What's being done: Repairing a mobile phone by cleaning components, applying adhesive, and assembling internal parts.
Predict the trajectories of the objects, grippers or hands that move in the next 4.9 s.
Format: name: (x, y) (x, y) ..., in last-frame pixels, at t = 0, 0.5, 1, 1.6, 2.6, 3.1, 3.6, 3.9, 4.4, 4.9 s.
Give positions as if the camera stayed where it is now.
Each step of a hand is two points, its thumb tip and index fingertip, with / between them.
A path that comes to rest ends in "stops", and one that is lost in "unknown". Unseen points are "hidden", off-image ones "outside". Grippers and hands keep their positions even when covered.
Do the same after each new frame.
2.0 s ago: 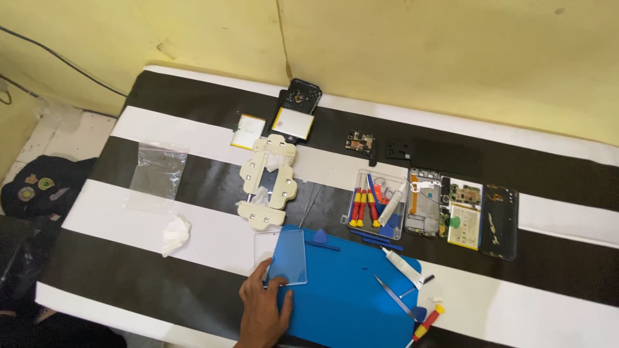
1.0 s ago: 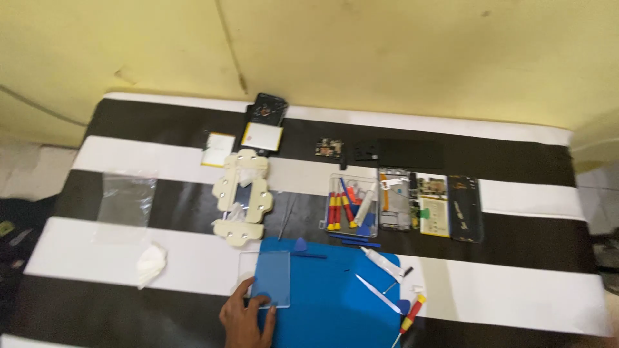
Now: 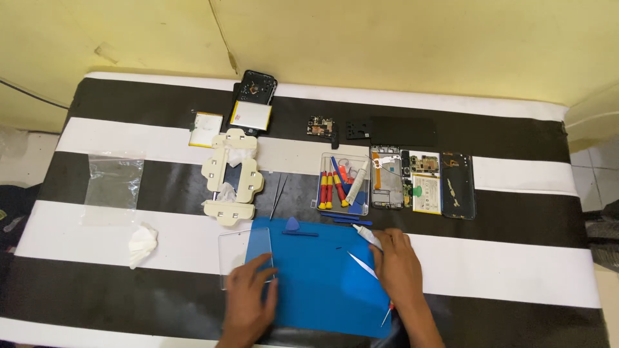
B-7000 glue tube: (370, 238) (374, 241) (346, 260) (316, 258) (284, 271) (310, 275) (310, 276) (311, 276) (307, 275) (305, 273)
left hand: (276, 282)/(276, 269) (339, 265)/(343, 255) (352, 268)/(354, 247) (323, 266)/(320, 247) (295, 271)/(293, 254) (325, 278)/(323, 255) (322, 281)/(318, 255) (323, 281)/(318, 256) (319, 280)/(314, 255) (318, 278)/(315, 254)
right hand: (370, 247)/(374, 232) (376, 251)/(380, 234) (348, 273)/(348, 263) (361, 269)/(358, 259) (360, 264)/(362, 259) (358, 269)/(355, 256) (353, 270)/(349, 256) (351, 270)/(349, 255) (354, 270)/(351, 257) (362, 275)/(359, 262)

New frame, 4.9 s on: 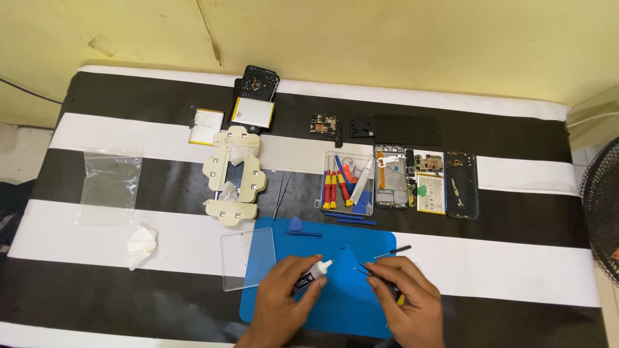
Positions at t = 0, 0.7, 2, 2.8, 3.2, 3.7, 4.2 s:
B-7000 glue tube: (310, 276) (310, 272) (310, 272) (310, 272) (310, 272) (310, 272) (320, 264)
silver tweezers: (377, 276) (388, 274) (349, 292) (373, 288) (402, 275) (428, 263) hidden
crumpled white tissue: (142, 246) (142, 246) (331, 281) (247, 262) (273, 284) (184, 252) (183, 252)
left hand: (324, 281)/(320, 256) (183, 252)/(182, 227) (332, 279)/(325, 258) (234, 241)/(235, 231) (268, 261)/(272, 262) (180, 260)/(164, 233) (320, 271)/(322, 258)
right hand: (370, 279)/(367, 265) (378, 278)/(377, 259) (337, 287)/(333, 277) (375, 298)/(369, 290) (348, 291)/(348, 295) (431, 269)/(433, 255) (407, 270)/(408, 262)

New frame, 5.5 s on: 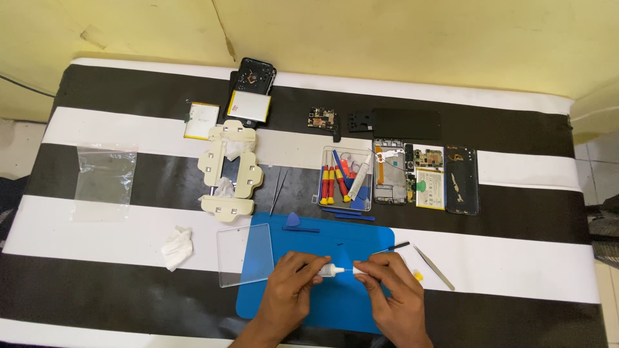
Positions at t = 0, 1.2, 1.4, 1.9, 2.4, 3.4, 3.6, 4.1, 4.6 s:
B-7000 glue tube: (323, 272) (324, 272) (326, 274) (326, 274) (327, 274) (336, 281) (339, 283) (329, 285) (326, 272)
small white glue cap: (359, 271) (360, 271) (359, 273) (362, 274) (356, 275) (346, 279) (348, 280) (342, 274) (337, 268)
left hand: (318, 272)/(329, 257) (317, 274)/(330, 258) (317, 274)/(332, 259) (319, 274)/(331, 259) (318, 276)/(332, 260) (331, 279)/(341, 278) (352, 280)/(340, 285) (342, 283)/(341, 281) (340, 273)/(334, 271)
right hand: (360, 273)/(355, 264) (362, 275)/(357, 265) (361, 275)/(357, 266) (364, 276)/(358, 268) (361, 277)/(354, 269) (346, 274)/(356, 287) (349, 273)/(361, 287) (335, 276)/(348, 284) (339, 262)/(345, 272)

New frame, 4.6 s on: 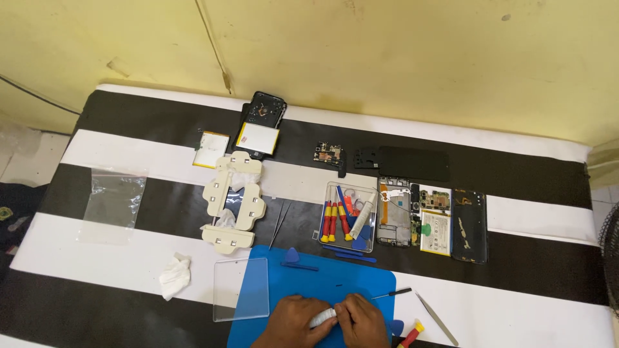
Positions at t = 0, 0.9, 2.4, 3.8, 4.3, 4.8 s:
B-7000 glue tube: (322, 317) (322, 316) (321, 315) (357, 307) (415, 271) (399, 269)
small white glue cap: (335, 311) (335, 310) (341, 307) (383, 319) (440, 288) (425, 284)
left hand: (336, 319)/(331, 317) (339, 318)/(331, 316) (336, 318)/(333, 310) (295, 324)/(301, 307) (299, 328)/(307, 312) (303, 338)/(308, 322)
right hand: (337, 305)/(343, 316) (337, 302)/(343, 316) (336, 305)/(341, 314) (389, 323)/(381, 323) (447, 292)/(437, 294) (432, 287)/(423, 287)

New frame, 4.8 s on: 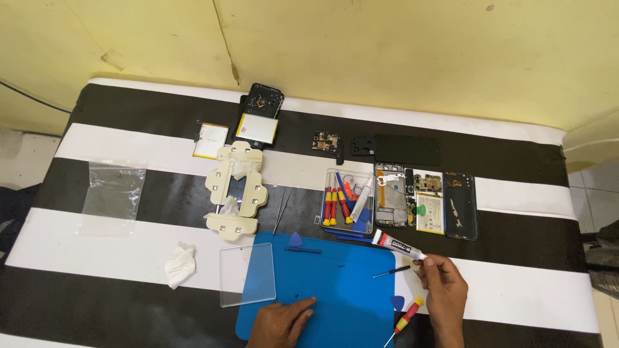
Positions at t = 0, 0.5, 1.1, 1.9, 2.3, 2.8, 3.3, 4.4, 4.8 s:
B-7000 glue tube: (397, 246) (347, 298) (363, 269) (363, 213) stops
small white glue cap: (422, 257) (378, 296) (382, 244) hidden hidden hidden hidden hidden hidden
left hand: (310, 315)/(314, 300) (344, 303)/(348, 301) (342, 301)/(343, 281) (323, 299)/(329, 293) (294, 309)/(299, 297) (290, 334)/(303, 308) (297, 334)/(307, 312) (296, 336)/(307, 326) (297, 332)/(308, 324)
right hand: (429, 259)/(420, 260) (377, 296)/(369, 290) (375, 270)/(373, 280) (386, 206)/(385, 209) (383, 302)/(382, 297) (329, 347)/(301, 325) (410, 313)/(410, 301) (392, 227)/(394, 214) (402, 313)/(414, 321)

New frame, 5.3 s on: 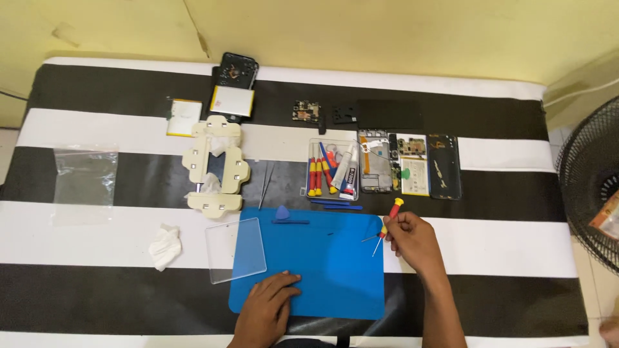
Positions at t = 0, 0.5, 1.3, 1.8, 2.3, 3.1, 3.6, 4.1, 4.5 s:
red and yellow screwdriver: (389, 221) (402, 207) (389, 220) stops
dark phone back cover: (445, 166) (445, 166) (445, 166) (445, 166) (445, 166) (448, 180) (388, 227) (378, 252) (366, 258)
left hand: (290, 299)/(300, 292) (289, 299)/(299, 292) (289, 298)/(299, 288) (289, 299)/(300, 290) (292, 297)/(301, 290) (291, 297)/(300, 290) (292, 297)/(301, 289) (268, 279)/(267, 260) (253, 283)/(256, 277)
right hand: (386, 218)/(387, 230) (397, 213)/(402, 217) unknown

